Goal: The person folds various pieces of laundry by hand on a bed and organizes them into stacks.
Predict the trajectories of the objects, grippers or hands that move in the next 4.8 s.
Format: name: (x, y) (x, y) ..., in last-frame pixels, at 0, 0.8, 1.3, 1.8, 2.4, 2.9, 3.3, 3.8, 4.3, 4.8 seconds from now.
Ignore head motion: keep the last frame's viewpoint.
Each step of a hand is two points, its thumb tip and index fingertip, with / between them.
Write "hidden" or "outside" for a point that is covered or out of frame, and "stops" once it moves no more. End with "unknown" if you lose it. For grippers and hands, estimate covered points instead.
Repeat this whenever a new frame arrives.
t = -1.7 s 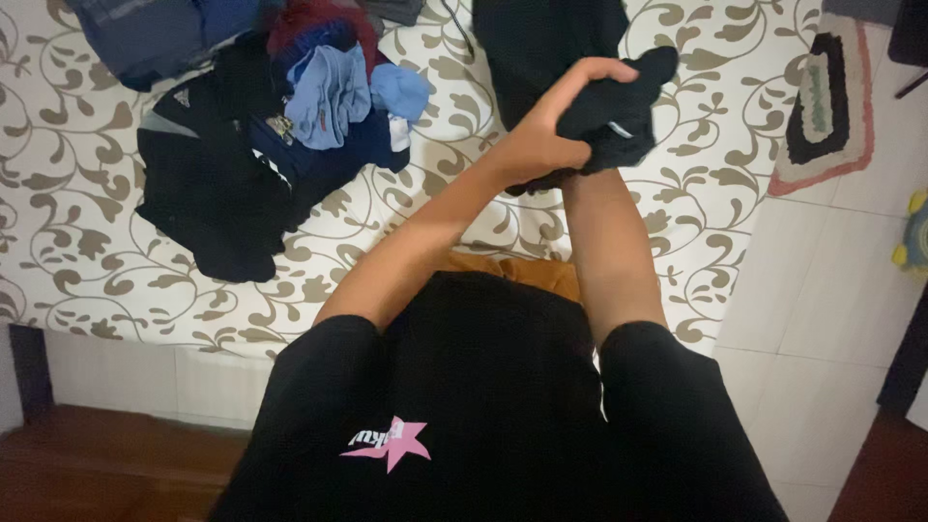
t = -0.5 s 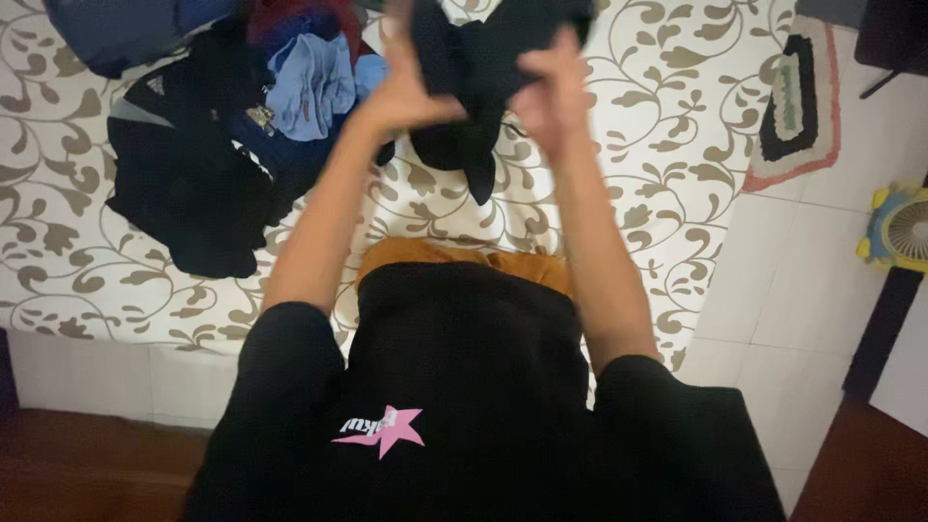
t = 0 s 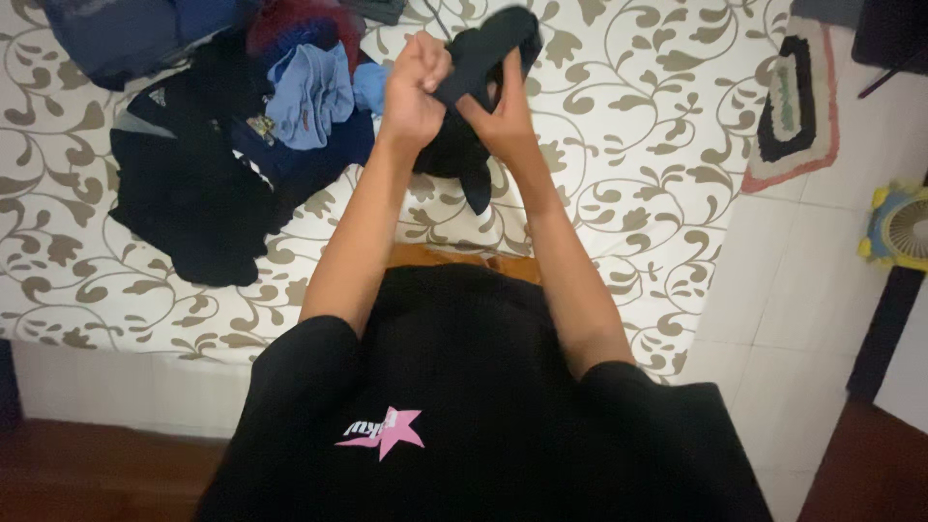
black Adidas pants: (470, 94) (461, 93) (461, 78) (510, 89) (477, 88) (539, 85) (520, 79) (506, 77) (563, 65) (561, 81)
left hand: (429, 63)/(431, 65) (507, 105)/(499, 111) (421, 10)/outside (457, 84)/(455, 73) (452, 113)/(419, 73) (363, 78)/(374, 80) (510, 126)/(500, 98) (473, 62)/(442, 32) (511, 86)/(521, 38) (491, 112)/(497, 32)
right hand: (462, 102)/(492, 44) (484, 82)/(502, 61) outside/(564, 13) outside (510, 83)/(540, 43) (667, 60)/(706, 26) (501, 103)/(505, 64) (518, 75)/(526, 73) (540, 64)/(546, 50) (544, 75)/(550, 53)

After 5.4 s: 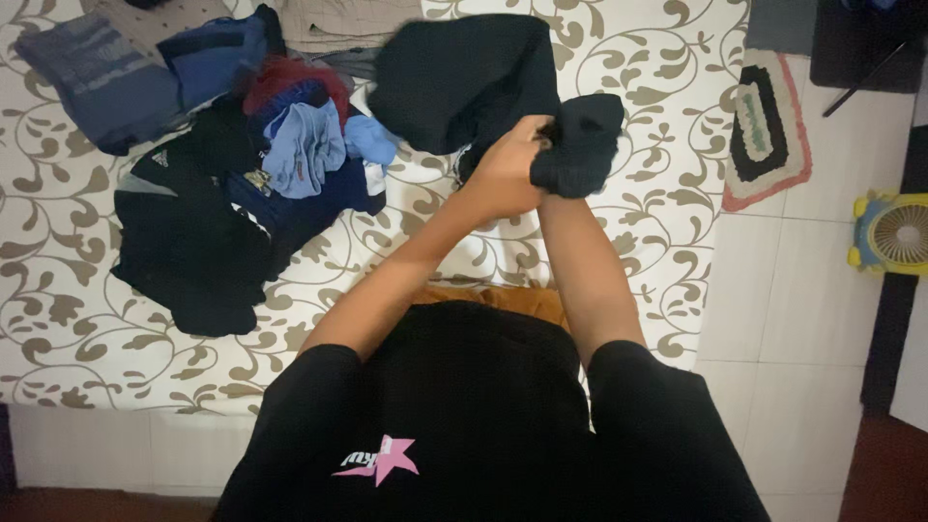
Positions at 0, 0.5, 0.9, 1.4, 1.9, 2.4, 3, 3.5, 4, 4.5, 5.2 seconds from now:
black Adidas pants: (500, 90) (470, 110) (450, 114) (545, 138) (459, 128) (456, 140) (464, 90) (503, 117) (489, 129) (484, 112) (491, 115)
left hand: (556, 172)/(560, 145) (430, 80)/(417, 63) (451, 110)/(434, 100) (526, 199)/(523, 152) (390, 86)/(400, 73) (312, 71)/(345, 58) (426, 107)/(421, 89) (436, 109)/(453, 71) (432, 160)/(420, 107) (372, 87)/(374, 57) (358, 71)/(371, 51)
right hand: (522, 128)/(526, 101) (481, 131)/(476, 98) (473, 122)/(461, 106) (521, 129)/(506, 113) (460, 128)/(461, 115) (499, 130)/(499, 110) (430, 191)/(441, 113) (534, 121)/(518, 80) (560, 109)/(534, 71) (585, 123)/(573, 95) (617, 103)/(624, 83)

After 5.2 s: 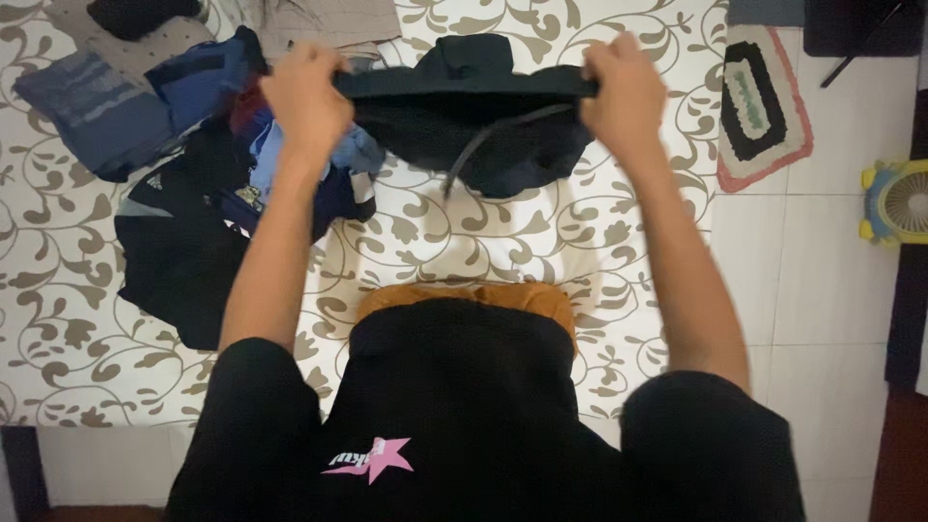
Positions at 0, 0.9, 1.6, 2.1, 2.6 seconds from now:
black Adidas pants: (467, 119) hidden (476, 100) (466, 74) outside

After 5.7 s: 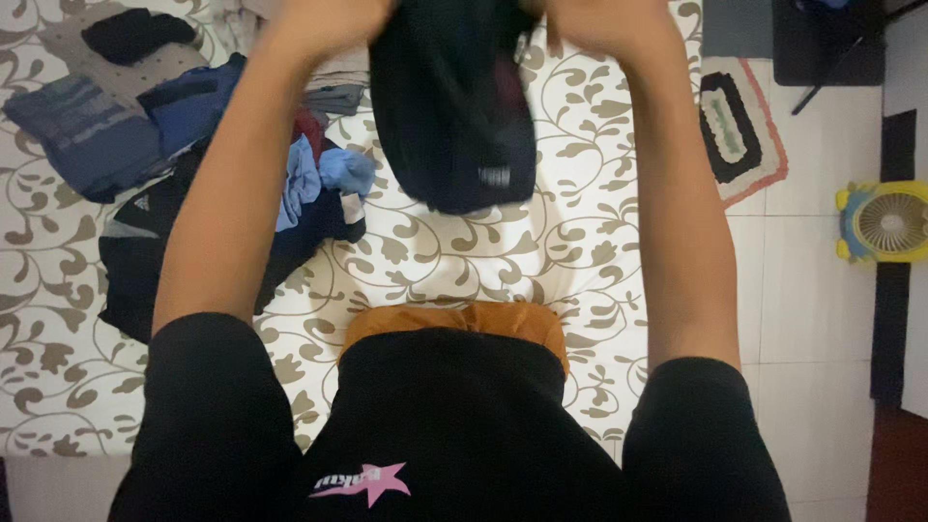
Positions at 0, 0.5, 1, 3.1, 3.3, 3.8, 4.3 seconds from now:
black Adidas pants: hidden hidden (462, 37) (479, 145) (479, 145) (486, 173) (478, 207)

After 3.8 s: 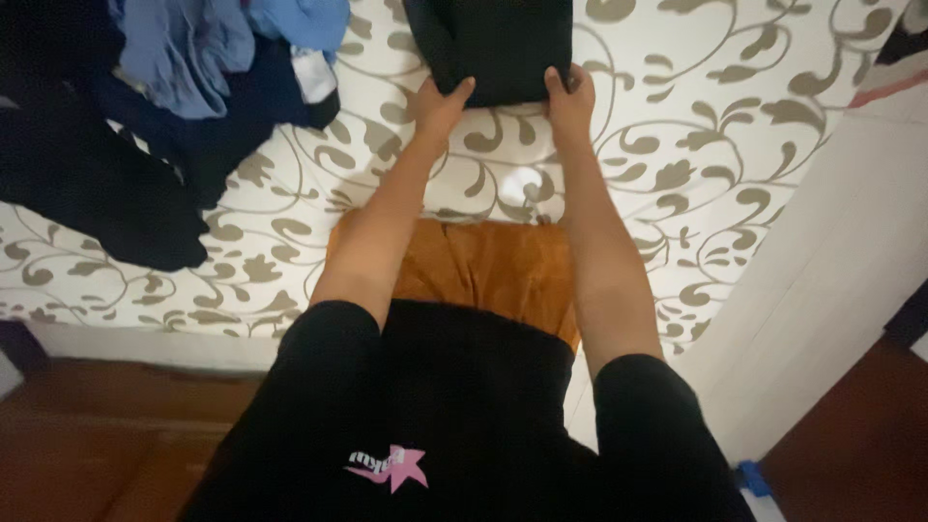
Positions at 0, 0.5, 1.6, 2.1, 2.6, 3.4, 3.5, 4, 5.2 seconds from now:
black Adidas pants: (496, 46) (480, 104) outside outside (542, 45) (881, 46) stops
left hand: (474, 81)/(447, 67) (474, 175)/(447, 157) outside outside (530, 93)/(514, 62) (696, 163)/(688, 151) (685, 168)/(681, 158) (465, 92)/(471, 68) (58, 88)/outside
right hand: (550, 66)/(566, 68) (519, 158)/(528, 142) outside outside (619, 89)/(617, 58) (814, 211)/(808, 203) (786, 212)/(778, 203) (535, 52)/(521, 21) outside

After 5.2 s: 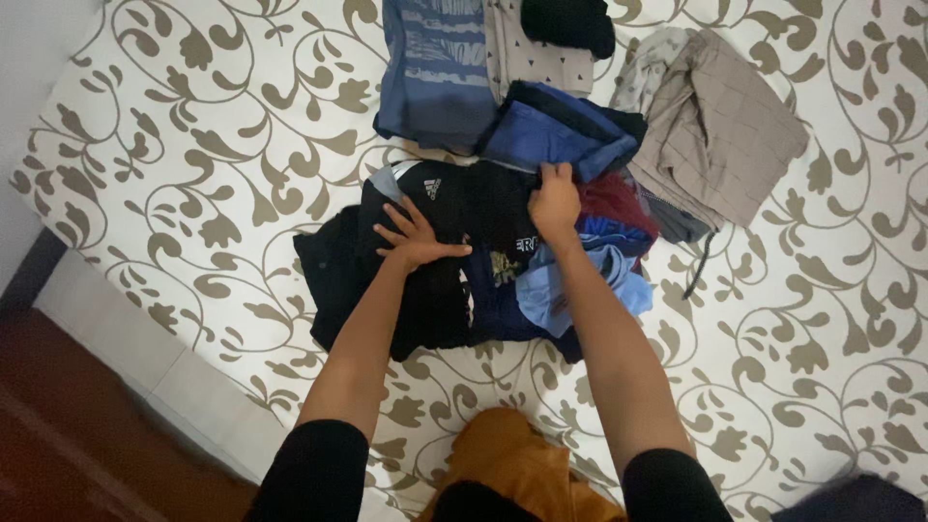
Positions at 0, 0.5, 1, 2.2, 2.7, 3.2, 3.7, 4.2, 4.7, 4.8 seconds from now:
blue and black shorts: (563, 133) (526, 151) (611, 413) outside outside outside outside outside outside outside
left hand: (470, 253)/(404, 200) (474, 240)/(404, 191) (612, 417)/(591, 348) outside outside outside/(668, 512) outside outside outside outside
right hand: (536, 191)/(541, 166) (505, 221)/(508, 205) (741, 430)/(730, 401) outside outside outside outside outside outside outside

